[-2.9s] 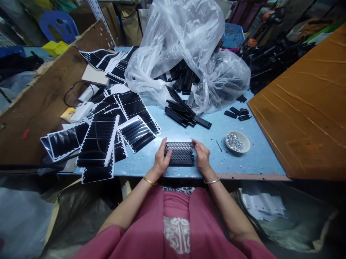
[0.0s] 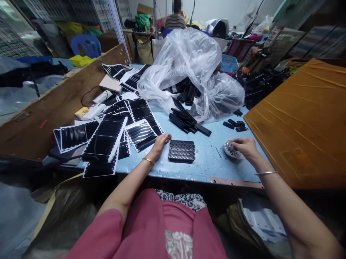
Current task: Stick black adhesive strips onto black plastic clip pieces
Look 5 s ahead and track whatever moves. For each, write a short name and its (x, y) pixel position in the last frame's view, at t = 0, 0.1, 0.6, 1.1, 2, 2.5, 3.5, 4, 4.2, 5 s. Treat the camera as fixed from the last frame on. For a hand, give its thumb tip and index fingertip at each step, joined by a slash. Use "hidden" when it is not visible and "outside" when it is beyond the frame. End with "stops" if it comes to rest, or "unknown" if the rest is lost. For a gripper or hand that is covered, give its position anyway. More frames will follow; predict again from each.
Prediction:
pinch of small silver rhinestones: hidden (219, 141) (183, 146) stops
left hand: (169, 133)/(172, 135) (170, 133)/(173, 135) (174, 139)/(177, 137) (174, 143)/(179, 140) (176, 147)/(179, 148) (176, 141)/(178, 141) (172, 145)/(179, 141) (169, 145)/(179, 141) (169, 145)/(178, 142) (163, 146)/(174, 141)

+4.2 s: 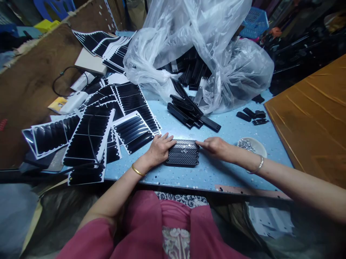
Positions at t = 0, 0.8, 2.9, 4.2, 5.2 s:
left hand: (166, 148)/(178, 143) (159, 149)/(172, 143) (162, 147)/(172, 144) (161, 146)/(173, 144) (167, 147)/(171, 143)
right hand: (208, 148)/(194, 144) (207, 150)/(195, 143) (199, 145)/(194, 144) (194, 141)/(196, 145) (195, 141)/(196, 145)

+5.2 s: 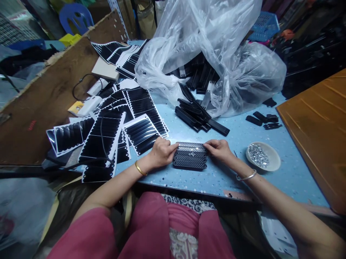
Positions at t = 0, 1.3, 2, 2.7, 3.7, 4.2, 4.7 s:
left hand: (175, 149)/(179, 145) (167, 148)/(178, 144) (165, 145)/(177, 145) (174, 150)/(180, 145) (179, 141)/(178, 147) (185, 152)/(187, 152) (187, 151)/(187, 151)
right hand: (203, 144)/(204, 149) (204, 144)/(204, 149) (204, 144)/(203, 148) (204, 145)/(203, 149) (205, 145)/(202, 149) (206, 156)/(197, 149) (205, 156)/(196, 150)

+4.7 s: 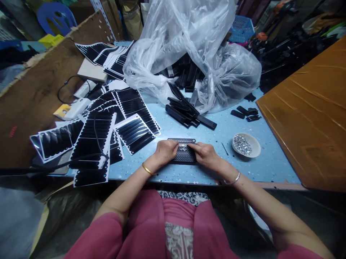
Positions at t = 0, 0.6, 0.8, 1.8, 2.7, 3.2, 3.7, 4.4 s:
left hand: (178, 146)/(178, 146) (171, 151)/(176, 147) (170, 151)/(176, 146) (171, 151)/(177, 146) (165, 148)/(172, 145) (159, 149)/(169, 145) (161, 148)/(170, 143) (170, 149)/(175, 144)
right hand: (196, 150)/(187, 145) (198, 153)/(188, 145) (201, 154)/(193, 146) (205, 152)/(194, 146) (209, 151)/(194, 146) (207, 152)/(194, 145) (204, 152)/(193, 146) (197, 146)/(194, 147)

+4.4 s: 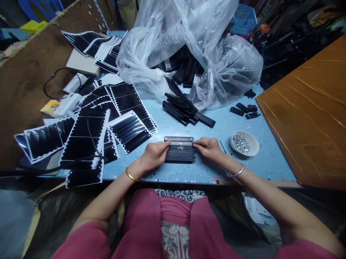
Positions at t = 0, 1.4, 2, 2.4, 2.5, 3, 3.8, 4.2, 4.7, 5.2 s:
left hand: (167, 148)/(172, 143) (180, 144)/(180, 146) (170, 150)/(174, 146) (165, 154)/(174, 148) (165, 154)/(174, 148) (165, 154)/(174, 147) (166, 156)/(173, 149) (166, 156)/(174, 148) (156, 156)/(168, 149) (158, 156)/(167, 149)
right hand: (195, 145)/(191, 146) (187, 148)/(181, 146) (185, 149)/(181, 150) (193, 152)/(186, 147) (194, 155)/(185, 148) (202, 158)/(192, 149) (199, 153)/(190, 148) (200, 156)/(191, 148) (200, 158)/(192, 148) (198, 155)/(191, 148)

